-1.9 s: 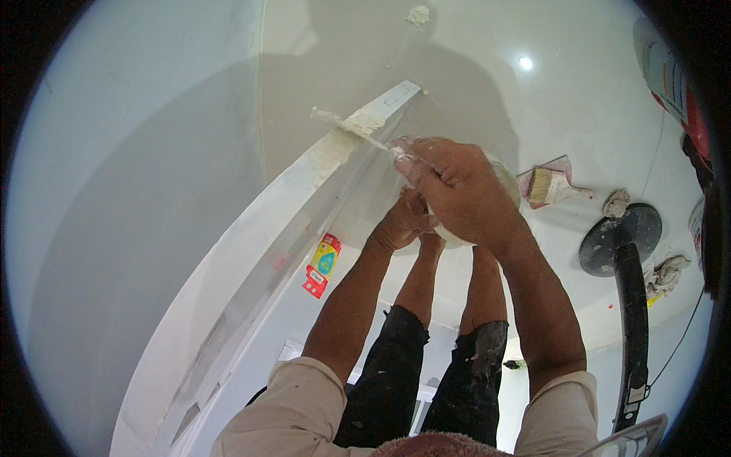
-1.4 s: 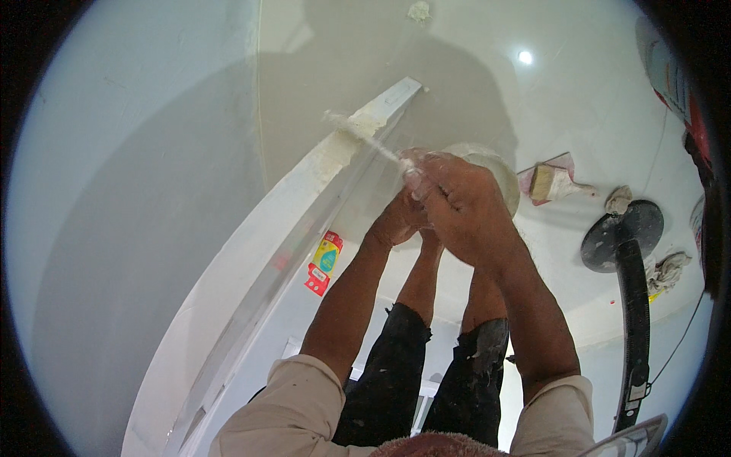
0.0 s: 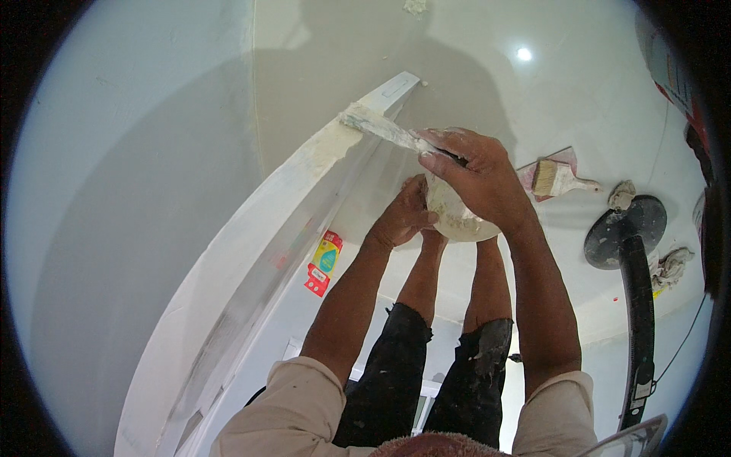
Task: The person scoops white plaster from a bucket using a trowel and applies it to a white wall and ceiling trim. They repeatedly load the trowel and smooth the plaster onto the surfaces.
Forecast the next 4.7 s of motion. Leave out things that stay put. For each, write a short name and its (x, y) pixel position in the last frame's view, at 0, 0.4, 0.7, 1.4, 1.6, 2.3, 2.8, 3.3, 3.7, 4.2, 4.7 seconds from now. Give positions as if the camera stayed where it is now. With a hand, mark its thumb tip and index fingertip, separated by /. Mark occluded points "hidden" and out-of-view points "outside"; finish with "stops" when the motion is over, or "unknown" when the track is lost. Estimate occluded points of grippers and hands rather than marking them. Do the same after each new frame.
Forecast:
metal putty knife: (402, 136) (408, 122) (398, 129) (400, 115) (386, 125) (404, 108) (392, 166) (391, 191) (358, 198) (350, 192) (405, 130)
small plastic plaster bucket: (466, 203) (467, 202) (486, 194) (492, 192) (492, 189) (488, 198) (470, 204) (464, 211) (461, 213) (465, 213) (461, 218)
left hand: (438, 217)/(441, 178) (439, 216)/(443, 178) (442, 210)/(445, 173) (440, 212)/(444, 180) (437, 213)/(440, 178) (434, 215)/(440, 175) (428, 228)/(429, 187) (430, 230)/(431, 185) (429, 235)/(427, 185) stops
right hand: (426, 161)/(423, 137) (429, 145)/(430, 124) (429, 164)/(432, 126) (421, 149)/(428, 117) (412, 172)/(420, 130) (418, 138)/(430, 112) (400, 200)/(398, 193) (396, 244)/(400, 219) (355, 233)/(367, 210) (338, 231)/(351, 207) (435, 158)/(430, 123)

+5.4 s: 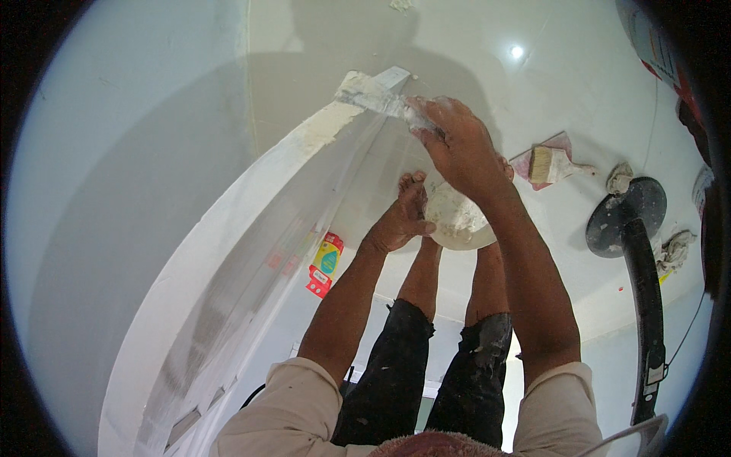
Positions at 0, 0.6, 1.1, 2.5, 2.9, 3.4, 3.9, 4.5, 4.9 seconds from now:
metal putty knife: (394, 105) (367, 132) (380, 114) (421, 142) (376, 164) outside hidden hidden hidden
small plastic plaster bucket: (464, 210) (466, 207) (467, 208) (463, 221) (469, 215) (519, 309) hidden hidden hidden
left hand: (432, 232)/(433, 179) (436, 226)/(437, 179) (434, 229)/(435, 178) (433, 241)/(437, 191) (413, 238)/(415, 207) (449, 344)/(481, 289) unknown
right hand: (421, 129)/(416, 98) (397, 151)/(386, 131) (402, 124)/(395, 114) (424, 170)/(423, 147) (388, 199)/(392, 168) outside unknown

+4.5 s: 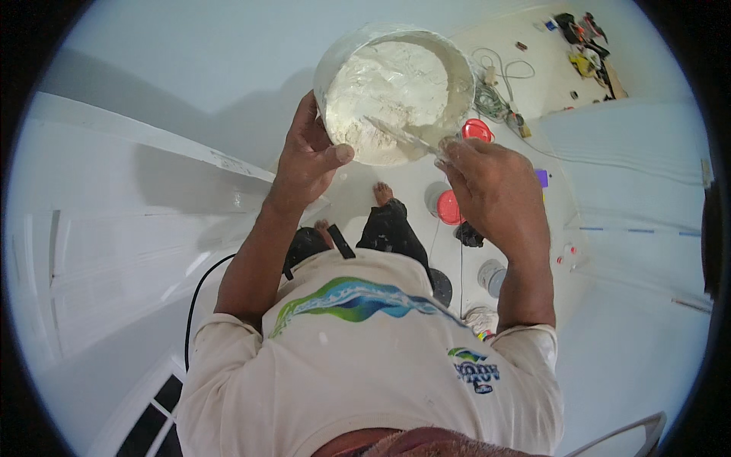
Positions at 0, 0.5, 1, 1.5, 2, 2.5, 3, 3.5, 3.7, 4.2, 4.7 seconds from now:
metal putty knife: (420, 143) (436, 100) (392, 94) (384, 102) (395, 116) (366, 155) (264, 187) (256, 204) (258, 209) (266, 175) (262, 172)
small plastic plaster bucket: (394, 96) (382, 62) (349, 65) (350, 67) (346, 80) (333, 127) (339, 196) (337, 208) (338, 205) (345, 213) (345, 210)
left hand: (353, 148)/(335, 86) (371, 122)/(322, 76) (343, 130)/(295, 93) (332, 129)/(297, 95) (328, 129)/(300, 100) (307, 167)/(302, 147) (307, 224)/(309, 208) (314, 230)/(313, 215) (316, 232)/(313, 215) (324, 232)/(318, 220) (329, 235)/(323, 228)
right hand: (453, 167)/(453, 149) (462, 110)/(452, 101) (421, 101)/(411, 91) (414, 106)/(403, 96) (416, 116)/(406, 112) (392, 155)/(376, 158) (288, 215)/(275, 185) (280, 235)/(265, 204) (287, 239)/(271, 209) (285, 177)/(275, 170) (273, 166)/(265, 161)

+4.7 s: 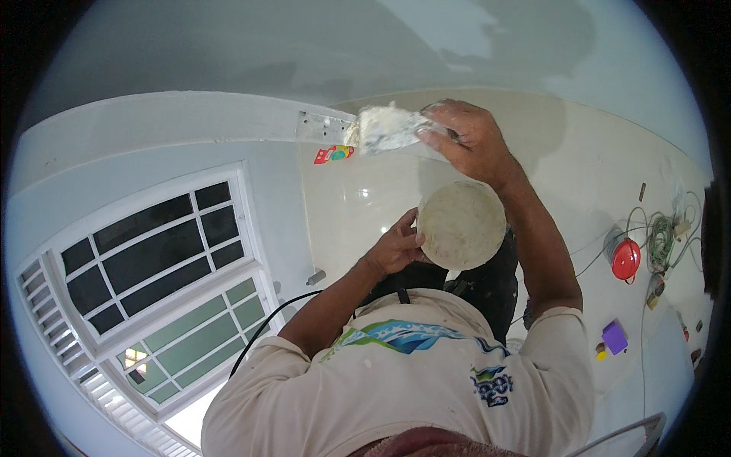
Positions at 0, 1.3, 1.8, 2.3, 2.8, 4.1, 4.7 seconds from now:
metal putty knife: (405, 129) (383, 78) (392, 83) (383, 101) (390, 81) (406, 114) (389, 136)
small plastic plaster bucket: (461, 222) (464, 215) (471, 204) (473, 208) (474, 208) (468, 209) (462, 208)
left hand: (422, 234)/(432, 210) (424, 231)/(434, 203) (430, 221)/(442, 193) (435, 227)/(443, 196) (433, 229)/(442, 197) (431, 230)/(438, 197) (424, 232)/(426, 204)
right hand: (420, 135)/(420, 118) (399, 78)/(395, 66) (399, 82)/(396, 78) (399, 103)/(401, 97) (404, 80)/(400, 64) (418, 122)/(431, 133) (389, 166)/(405, 157)

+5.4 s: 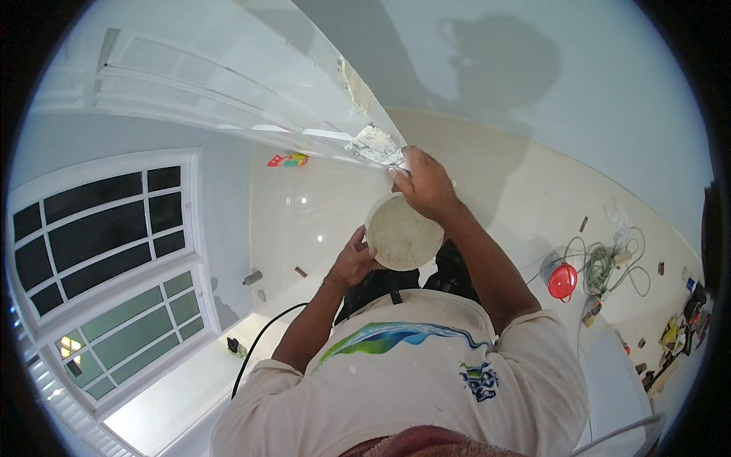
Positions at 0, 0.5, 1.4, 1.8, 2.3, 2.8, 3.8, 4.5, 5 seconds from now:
metal putty knife: (386, 153) (430, 108) (503, 217) (499, 215) (489, 224) (489, 226) (507, 204) (494, 239) (517, 226)
small plastic plaster bucket: (404, 231) (413, 219) (482, 151) (484, 149) (481, 151) (478, 150) (497, 136) (500, 115) (517, 144)
left hand: (375, 246)/(380, 223) (378, 239)/(384, 208) (434, 214)/(423, 131) (440, 213)/(426, 130) (430, 205)/(424, 129) (432, 210)/(422, 129) (462, 189)/(448, 128) (468, 172)/(450, 111) (477, 183)/(472, 133)
right hand: (396, 170)/(404, 151) (460, 132)/(461, 104) (529, 257)/(535, 235) (523, 258)/(526, 240) (502, 253)/(507, 241) (503, 260)/(503, 252) (503, 259)/(514, 232) (501, 262)/(489, 259) (535, 260)/(538, 239)

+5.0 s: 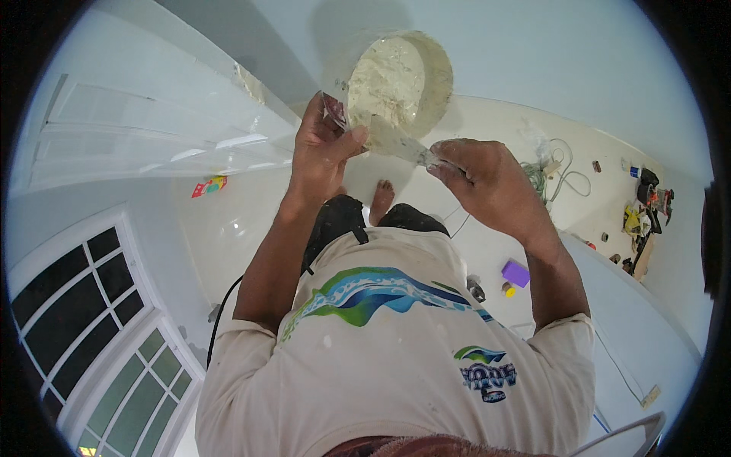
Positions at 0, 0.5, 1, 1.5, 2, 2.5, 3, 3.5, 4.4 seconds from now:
metal putty knife: (411, 150) (327, 104) (254, 109) (228, 107) (309, 85) (262, 74) (281, 64) (235, 136) (229, 158)
small plastic plaster bucket: (388, 87) (361, 121) (336, 161) (326, 174) (324, 174) (310, 182) (316, 182) (295, 194) (284, 209)
left hand: (363, 129)/(349, 93) (321, 151)/(320, 132) (301, 189)/(298, 169) (287, 203)/(284, 183) (297, 195)/(293, 177) (285, 206)/(277, 188) (289, 207)/(283, 187) (271, 229)/(271, 214) (257, 238)/(256, 223)
right hand: (438, 170)/(435, 154) (348, 141)/(341, 116) (270, 163)/(271, 120) (228, 173)/(237, 119) (319, 117)/(319, 95) (279, 73)/(275, 68) (300, 63)/(298, 63) (224, 155)/(216, 157) (212, 180)/(196, 187)

